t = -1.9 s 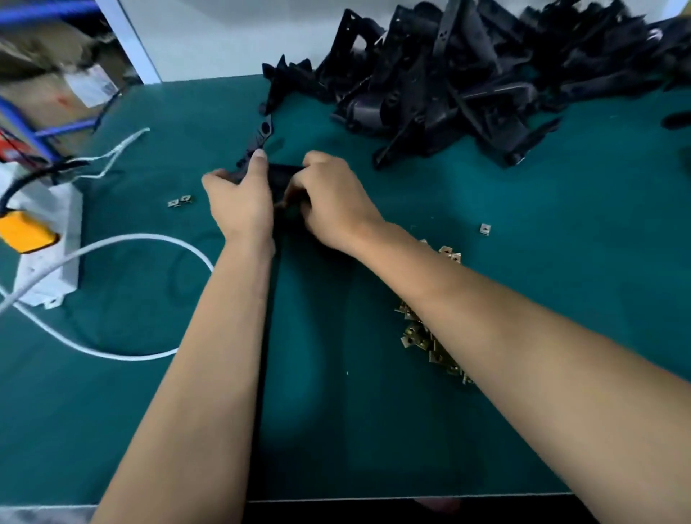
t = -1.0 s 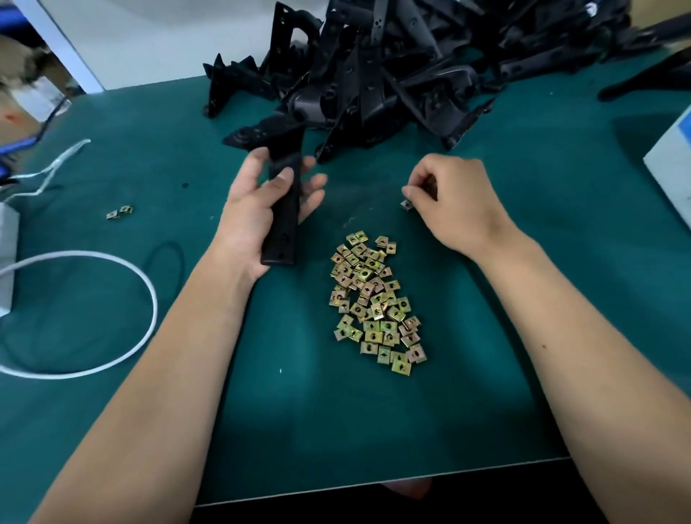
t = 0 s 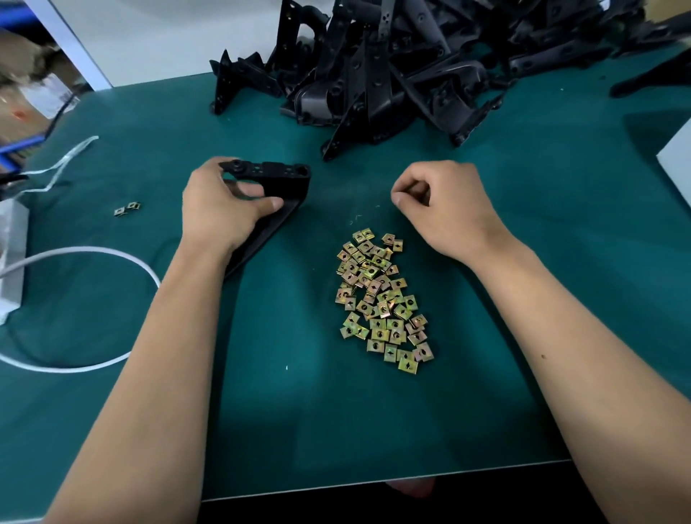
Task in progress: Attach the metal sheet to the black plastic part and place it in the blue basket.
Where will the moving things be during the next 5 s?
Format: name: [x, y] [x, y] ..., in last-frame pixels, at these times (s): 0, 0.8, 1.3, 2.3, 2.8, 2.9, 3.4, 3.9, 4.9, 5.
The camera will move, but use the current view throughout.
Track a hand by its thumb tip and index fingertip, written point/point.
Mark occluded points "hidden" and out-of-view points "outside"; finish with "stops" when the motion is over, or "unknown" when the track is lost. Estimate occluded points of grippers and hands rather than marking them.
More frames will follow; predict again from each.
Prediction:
black plastic bracket: [275, 200] [326, 205] [337, 203] [338, 204] [337, 201] [336, 201] [270, 186] [282, 189] [319, 205] [319, 204]
brass-colored metal clip: hidden [370, 183] [344, 177] [340, 181] [334, 182] [333, 184] [263, 169] [278, 173] [315, 185] [315, 185]
left hand: [278, 199]/[247, 166] [374, 213]/[326, 140] [380, 219]/[337, 146] [382, 218]/[337, 148] [378, 212]/[334, 152] [376, 212]/[334, 153] [311, 186]/[262, 145] [323, 193]/[275, 147] [364, 224]/[320, 152] [365, 226]/[322, 153]
right hand: [397, 196]/[392, 200] [377, 182]/[367, 178] [349, 168]/[344, 161] [345, 171]/[342, 166] [357, 170]/[338, 175] [354, 171]/[337, 182] [361, 215]/[366, 215] [367, 229]/[366, 221] [366, 182]/[359, 171] [361, 183]/[365, 178]

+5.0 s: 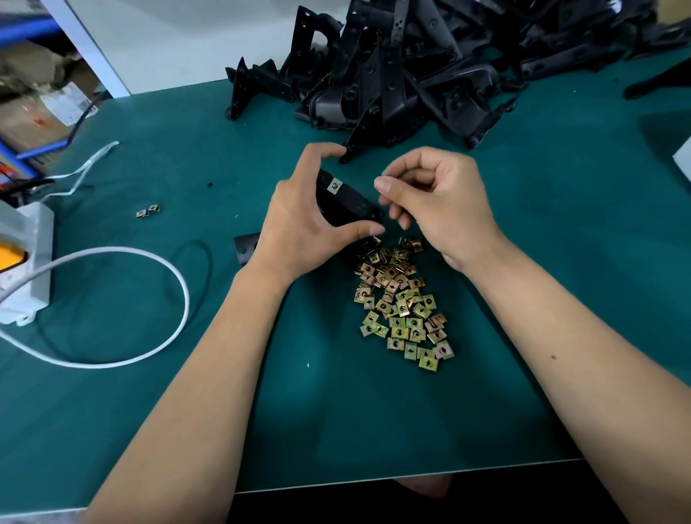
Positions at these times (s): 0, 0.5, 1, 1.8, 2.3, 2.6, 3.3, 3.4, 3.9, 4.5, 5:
black plastic bracket: [338, 205] [337, 204] [338, 205] [342, 203] [340, 200] [339, 199] [343, 198] [355, 188] outside outside outside
brass-colored metal clip: [335, 186] [334, 185] [335, 187] [338, 185] [335, 181] [334, 180] [333, 180] [346, 171] outside hidden hidden
brass-colored metal clip: hidden [370, 192] [371, 196] [372, 192] [370, 189] [364, 196] [363, 195] [377, 184] outside hidden hidden
left hand: [383, 226]/[340, 155] [382, 223]/[339, 154] [385, 223]/[339, 153] [389, 219]/[341, 155] [387, 213]/[338, 157] [387, 209]/[337, 157] [357, 213]/[333, 177] [365, 206]/[343, 169] outside outside outside
right hand: [379, 184]/[383, 179] [380, 190]/[366, 188] [379, 189]/[365, 191] [372, 191]/[375, 182] [378, 182]/[373, 183] [386, 172]/[369, 186] [362, 214]/[364, 195] [372, 202]/[376, 184] outside outside outside

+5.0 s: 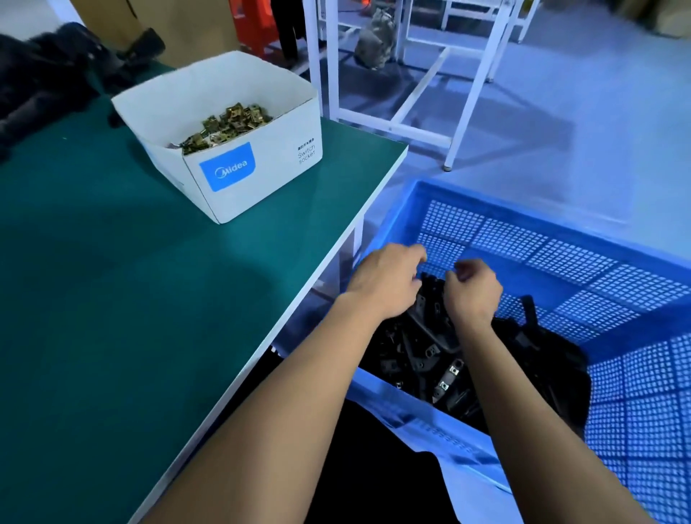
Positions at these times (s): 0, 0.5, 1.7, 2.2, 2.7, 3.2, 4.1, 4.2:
left hand: [415, 277]/[418, 258] [57, 192]/[55, 174] outside outside outside outside outside outside
right hand: [455, 274]/[457, 268] [93, 207]/[85, 187] outside outside outside outside outside outside

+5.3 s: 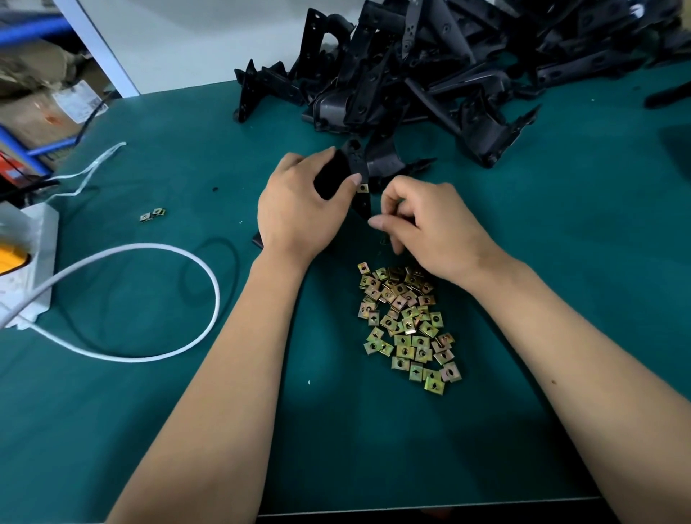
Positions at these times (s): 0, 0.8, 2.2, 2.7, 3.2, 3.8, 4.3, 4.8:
black plastic bracket: [335, 178] [348, 182] [360, 191] [367, 196] [375, 197] [385, 194] outside outside
brass-colored metal clip: [363, 188] [378, 197] [390, 211] [393, 217] [403, 218] hidden hidden hidden
left hand: [354, 170]/[331, 143] [370, 181]/[354, 150] [384, 194]/[377, 157] [389, 199]/[381, 160] [397, 202]/[393, 162] [403, 199]/[393, 161] outside outside
right hand: [371, 220]/[386, 222] [405, 177]/[397, 181] [410, 186]/[412, 176] [414, 184]/[426, 162] [416, 181]/[419, 168] [412, 178]/[403, 197] outside outside

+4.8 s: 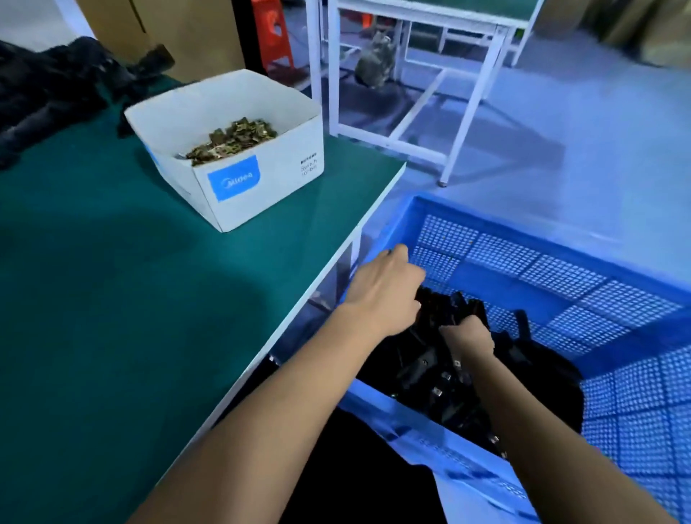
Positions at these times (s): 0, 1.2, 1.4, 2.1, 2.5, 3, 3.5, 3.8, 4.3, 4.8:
left hand: [421, 295]/[418, 273] outside outside outside outside outside outside outside outside outside
right hand: [438, 327]/[456, 337] outside outside outside outside outside outside outside outside outside

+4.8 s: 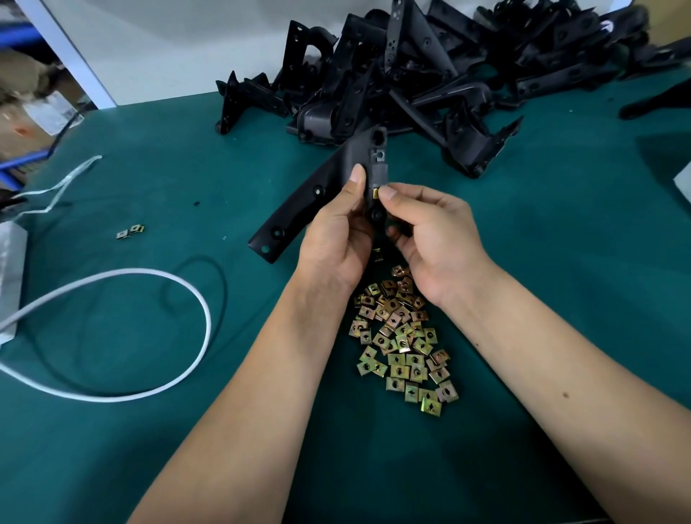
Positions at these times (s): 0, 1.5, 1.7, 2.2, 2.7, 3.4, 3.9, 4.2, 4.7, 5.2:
black plastic bracket: [329, 179] [303, 181] [305, 181] [321, 183] [322, 182] [330, 185] [327, 184] [334, 185] [312, 182] [326, 182]
brass-colored metal clip: [377, 193] [349, 200] [349, 201] [363, 214] [364, 216] [367, 223] [368, 218] [375, 220] [360, 195] [376, 200]
brass-colored metal clip: [378, 255] [391, 194] [388, 188] [393, 187] [389, 188] [391, 195] [388, 186] [389, 183] [359, 157] [380, 164]
left hand: [365, 176]/[380, 177] [339, 176]/[348, 174] [342, 175]/[349, 170] [360, 183]/[366, 179] [362, 186]/[369, 182] [368, 192]/[374, 190] [365, 188]/[377, 187] [372, 190]/[385, 190] [342, 168]/[360, 177] [363, 176]/[365, 185]
right hand: [376, 197]/[380, 191] [396, 197]/[386, 185] [397, 195]/[391, 185] [394, 202]/[400, 187] [392, 200]/[400, 183] [393, 204]/[403, 188] [387, 196]/[388, 198] [388, 193]/[393, 198] [375, 186]/[368, 199] [359, 199]/[369, 206]

